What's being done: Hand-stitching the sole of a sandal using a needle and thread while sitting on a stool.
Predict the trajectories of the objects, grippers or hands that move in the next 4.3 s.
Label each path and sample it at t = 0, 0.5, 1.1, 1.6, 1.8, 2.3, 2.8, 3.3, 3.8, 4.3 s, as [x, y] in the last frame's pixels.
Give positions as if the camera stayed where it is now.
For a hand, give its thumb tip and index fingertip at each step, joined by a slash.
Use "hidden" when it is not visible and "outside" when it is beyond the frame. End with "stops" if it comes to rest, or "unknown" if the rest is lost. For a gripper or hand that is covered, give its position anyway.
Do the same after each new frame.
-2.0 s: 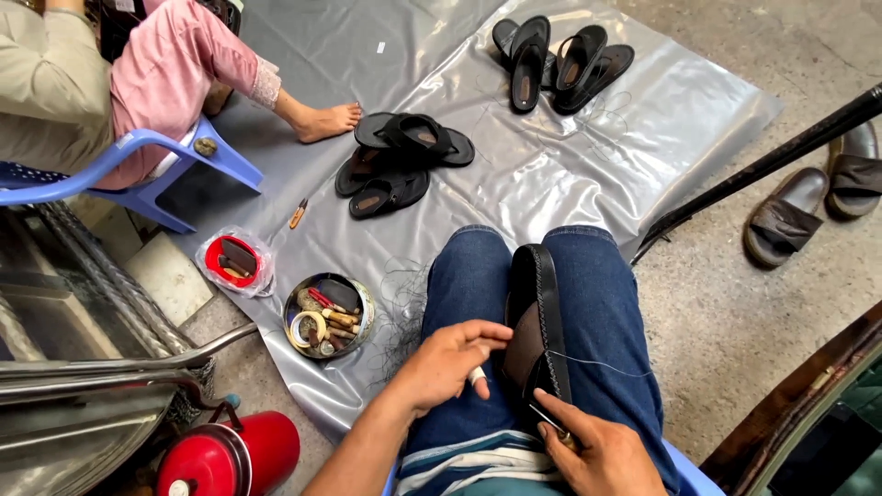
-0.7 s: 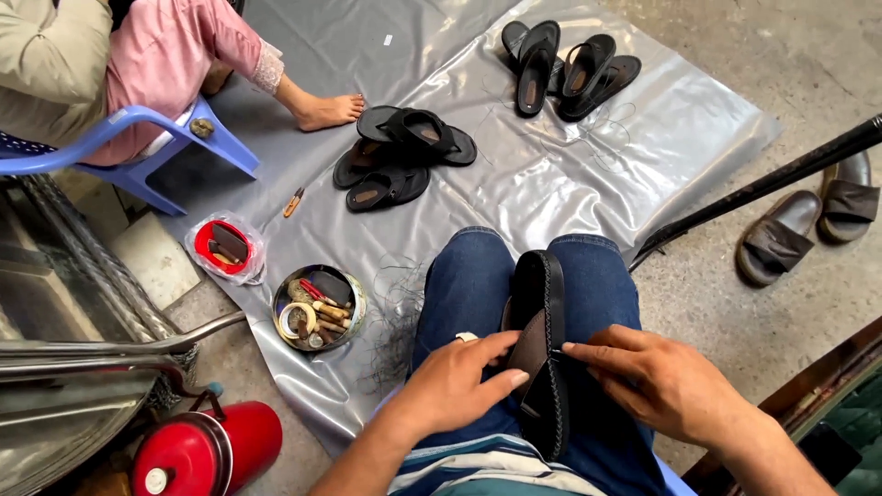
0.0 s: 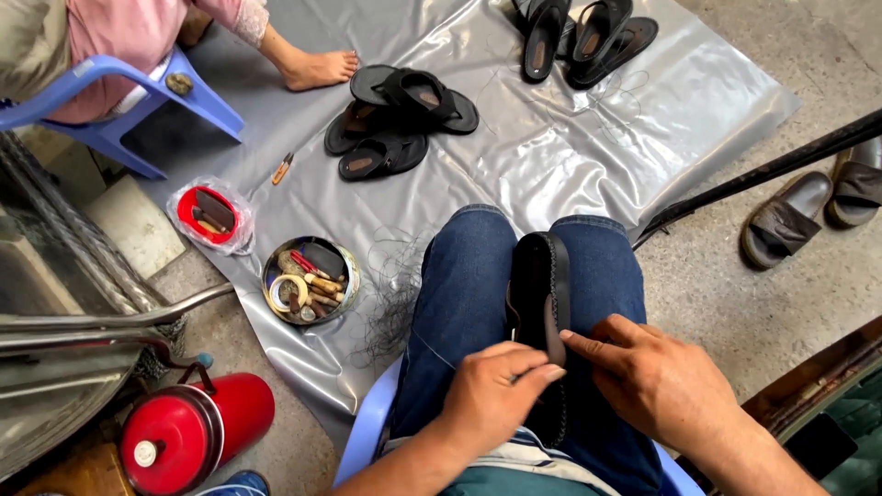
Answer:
black sandal with brown strap: [540, 331] [545, 321] [545, 330] [536, 332] [539, 330] [603, 339] [544, 328] [542, 335] [545, 340] [539, 328]
thin stitching thread: hidden [435, 363] [425, 353] [417, 348] [421, 353] [465, 370] hidden hidden hidden hidden
left hand: [558, 372]/[554, 363] [561, 373]/[563, 361] [544, 373]/[549, 364] [529, 372]/[530, 361] [540, 372]/[543, 358] [612, 391]/[617, 380] [530, 369]/[534, 361] [503, 358]/[509, 345] [516, 360]/[517, 340] [532, 360]/[525, 368]
right hand: [595, 371]/[565, 336] [601, 362]/[577, 343] [604, 365]/[564, 344] [578, 366]/[548, 347] [577, 361]/[564, 352] [636, 383]/[644, 385] [588, 359]/[573, 344] [649, 369]/[644, 345] [600, 387]/[600, 372] [562, 408]/[563, 376]

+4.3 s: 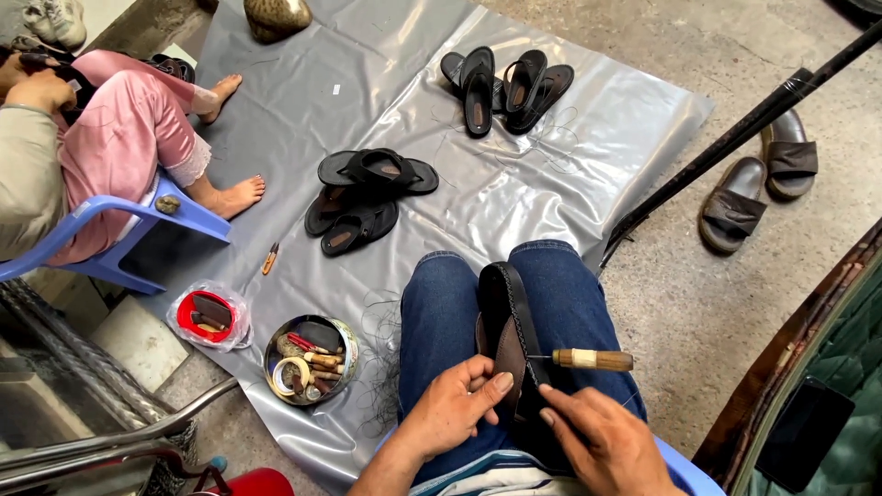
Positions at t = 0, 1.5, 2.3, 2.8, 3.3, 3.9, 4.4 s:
wooden-handled stitching awl: [587, 360] [587, 360] [587, 360] [567, 357] hidden hidden hidden
thin stitching thread: hidden [628, 422] [471, 368] [469, 372] [467, 375] hidden hidden
left hand: [509, 381]/[506, 392] [510, 375]/[525, 394] [435, 371]/[423, 380] [412, 351]/[423, 330] [448, 384]/[455, 386] [485, 341]/[484, 330] [487, 367]/[494, 346]
right hand: [546, 421]/[540, 390] [547, 453]/[512, 398] [623, 403]/[594, 383] [576, 374]/[564, 347] [556, 378]/[527, 355] [549, 378]/[528, 354] [562, 393]/[525, 357]

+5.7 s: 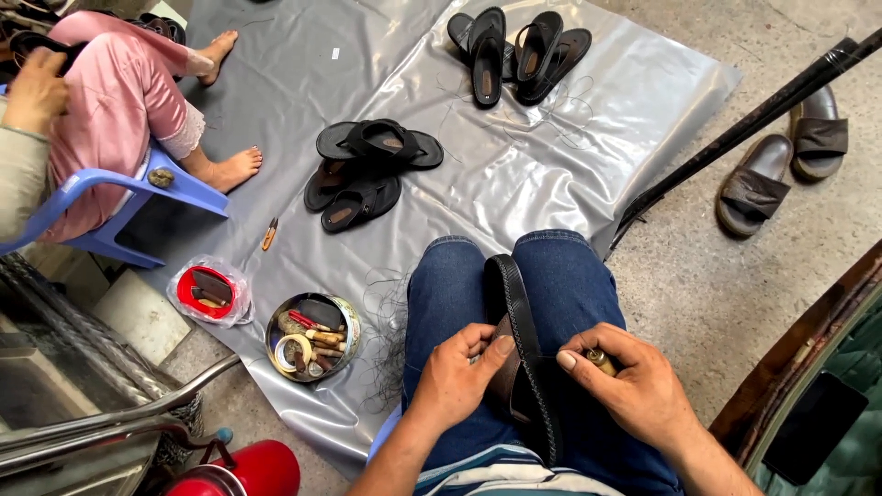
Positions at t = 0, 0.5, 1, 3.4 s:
wooden-handled stitching awl: [597, 360] [580, 348] [588, 340] hidden
thin stitching thread: [547, 358] hidden hidden [574, 360]
left hand: [510, 342]/[507, 345] [484, 372]/[507, 360] [490, 370]/[506, 365] [444, 358]/[470, 328]
right hand: [562, 357]/[563, 363] [554, 354]/[549, 365] [564, 343]/[563, 360] [720, 319]/[735, 283]

